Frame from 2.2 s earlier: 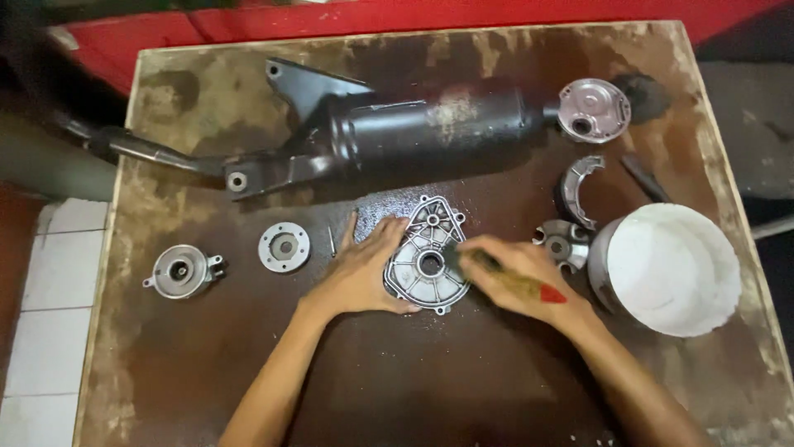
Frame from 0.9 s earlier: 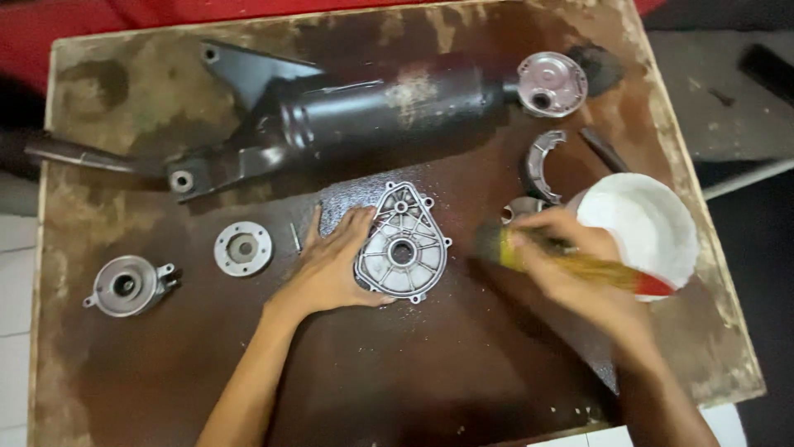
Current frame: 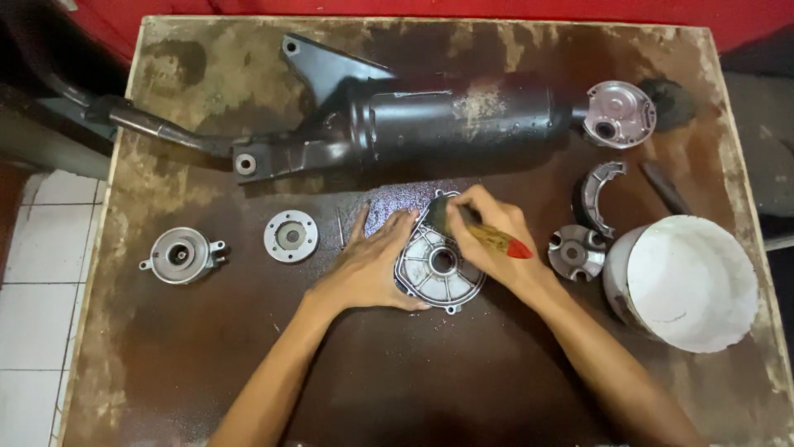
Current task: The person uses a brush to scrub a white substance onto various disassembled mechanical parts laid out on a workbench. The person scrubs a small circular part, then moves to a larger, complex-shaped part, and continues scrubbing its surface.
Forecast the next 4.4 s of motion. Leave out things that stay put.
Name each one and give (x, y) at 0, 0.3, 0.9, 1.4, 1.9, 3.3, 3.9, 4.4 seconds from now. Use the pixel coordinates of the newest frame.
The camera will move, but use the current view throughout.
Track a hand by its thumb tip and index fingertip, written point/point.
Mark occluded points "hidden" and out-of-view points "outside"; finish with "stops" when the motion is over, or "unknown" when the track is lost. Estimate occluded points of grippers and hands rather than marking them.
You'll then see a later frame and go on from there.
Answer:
paintbrush with yellow handle and red tip: (481, 232) (478, 230) (481, 222) (480, 225) (463, 251) (521, 265) (521, 284) (525, 287)
right hand: (450, 210)/(454, 206) (447, 208)/(451, 205) (452, 200)/(456, 193) (446, 208)/(447, 210) (429, 247)/(430, 240) (474, 264)/(473, 258) (480, 277)/(481, 279) (490, 272)/(488, 275)

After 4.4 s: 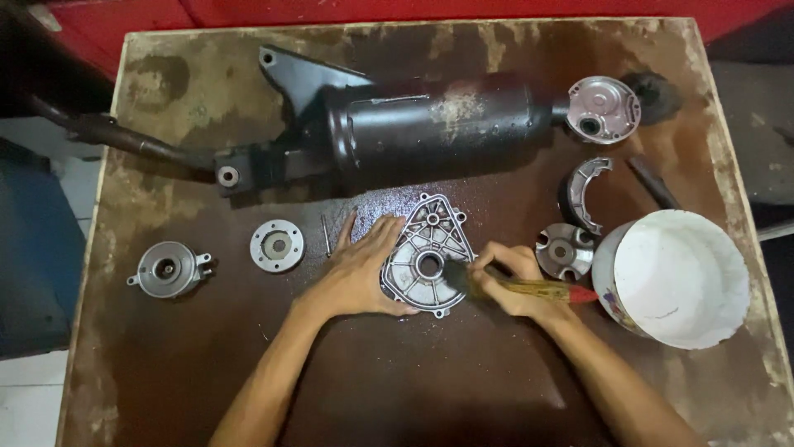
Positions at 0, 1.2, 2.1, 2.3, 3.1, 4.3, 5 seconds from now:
paintbrush with yellow handle and red tip: (516, 286) (521, 277) (516, 261) (520, 272) (521, 264) (519, 277) (520, 257)
right hand: (480, 272)/(479, 275) (483, 259)/(487, 261) (486, 236)/(488, 232) (484, 253)/(484, 254) (488, 244)/(485, 243) (486, 258)/(484, 258) (490, 231)/(490, 228)

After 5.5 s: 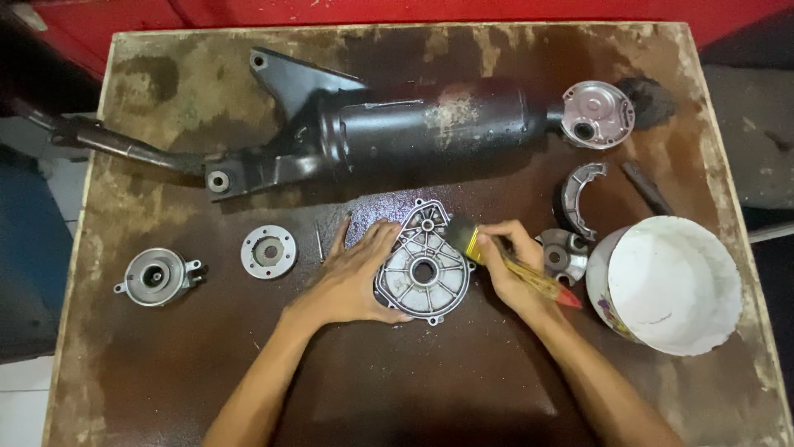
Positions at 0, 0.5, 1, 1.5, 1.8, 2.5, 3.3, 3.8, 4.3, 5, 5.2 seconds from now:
paintbrush with yellow handle and red tip: (512, 264) (511, 262) (500, 270) (500, 266) (499, 269) (502, 266) (507, 265) (497, 263) (455, 263) (455, 237) (458, 245)
right hand: (480, 239)/(481, 236) (480, 237)/(481, 230) (466, 247)/(465, 239) (464, 249)/(465, 243) (467, 243)/(472, 235) (468, 248)/(466, 243) (474, 244)/(474, 239) (466, 246)/(463, 237) (418, 261)/(413, 247) (426, 216)/(430, 211) (416, 240)/(413, 237)

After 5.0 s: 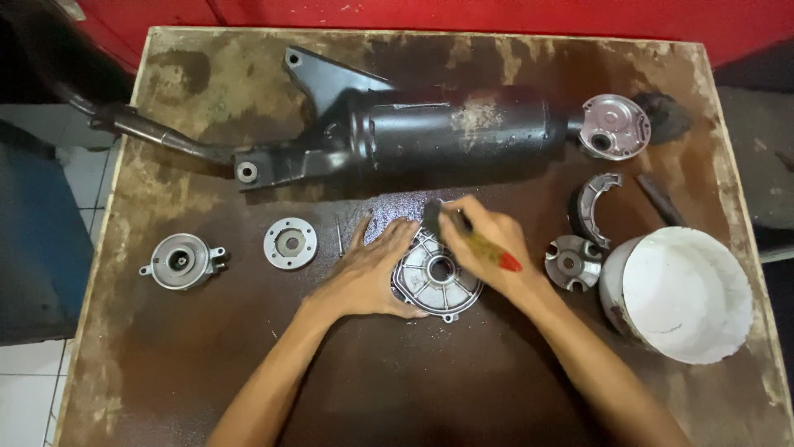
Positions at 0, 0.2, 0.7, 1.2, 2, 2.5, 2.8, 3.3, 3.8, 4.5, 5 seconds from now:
paintbrush with yellow handle and red tip: (471, 240) (473, 248) (458, 267) (467, 257) (478, 259) (465, 259) (459, 267) (468, 256) (470, 245) (465, 254) (469, 237)
right hand: (444, 217)/(447, 213) (433, 240)/(429, 238) (422, 264)/(418, 253) (439, 233)/(441, 222) (442, 250)/(434, 244) (428, 259)/(420, 250) (422, 270)/(413, 258) (435, 246)/(432, 233) (441, 224)/(444, 208) (431, 248)/(424, 239) (442, 217)/(440, 208)

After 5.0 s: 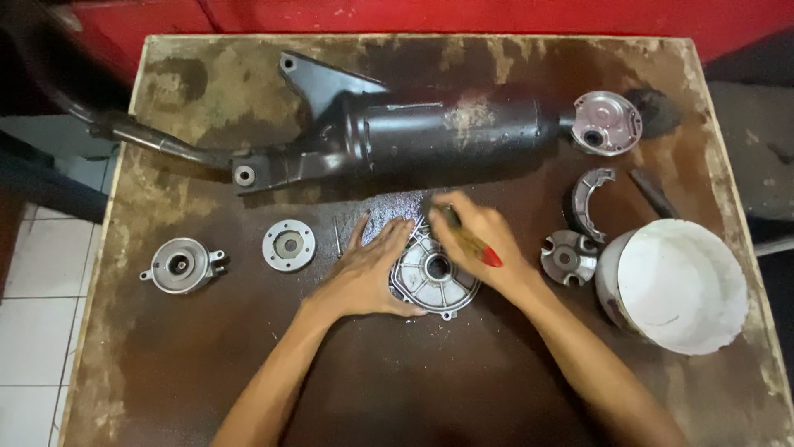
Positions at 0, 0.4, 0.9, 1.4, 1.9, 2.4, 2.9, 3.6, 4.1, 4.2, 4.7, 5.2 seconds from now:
paintbrush with yellow handle and red tip: (463, 236) (458, 251) (456, 248) (459, 252) (458, 258) (453, 277) (456, 268) (492, 267) (518, 295) (524, 279) (528, 273) (518, 279)
right hand: (436, 217)/(434, 208) (422, 249)/(415, 243) (424, 234)/(421, 226) (431, 233)/(429, 217) (419, 253)/(412, 250) (418, 275)/(409, 267) (424, 251)/(421, 241) (460, 264)/(445, 257) (476, 291)/(464, 278) (490, 260)/(483, 244) (489, 256)/(485, 245) (481, 275)/(469, 270)

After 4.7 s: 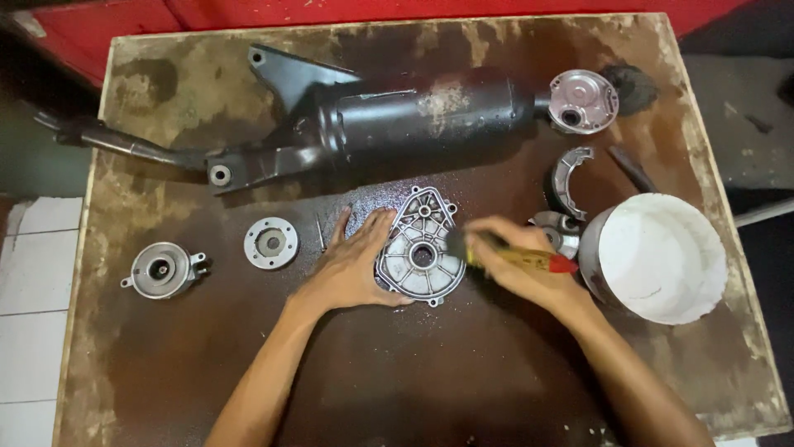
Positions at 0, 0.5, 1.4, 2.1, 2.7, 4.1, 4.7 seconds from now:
paintbrush with yellow handle and red tip: (511, 256) (502, 262) (467, 237) (445, 245) (715, 248) (507, 258) (502, 288)
left hand: (405, 311)/(385, 212) (402, 314)/(385, 213) (405, 312)/(387, 212) (405, 316)/(386, 212) (398, 304)/(368, 208) (404, 312)/(385, 214) (403, 317)/(387, 214)
right hand: (472, 241)/(468, 230) (466, 260)/(453, 256) (433, 220)/(432, 205) (408, 247)/(400, 240) (660, 223)/(655, 212) (475, 239)/(470, 228) (458, 279)/(452, 267)

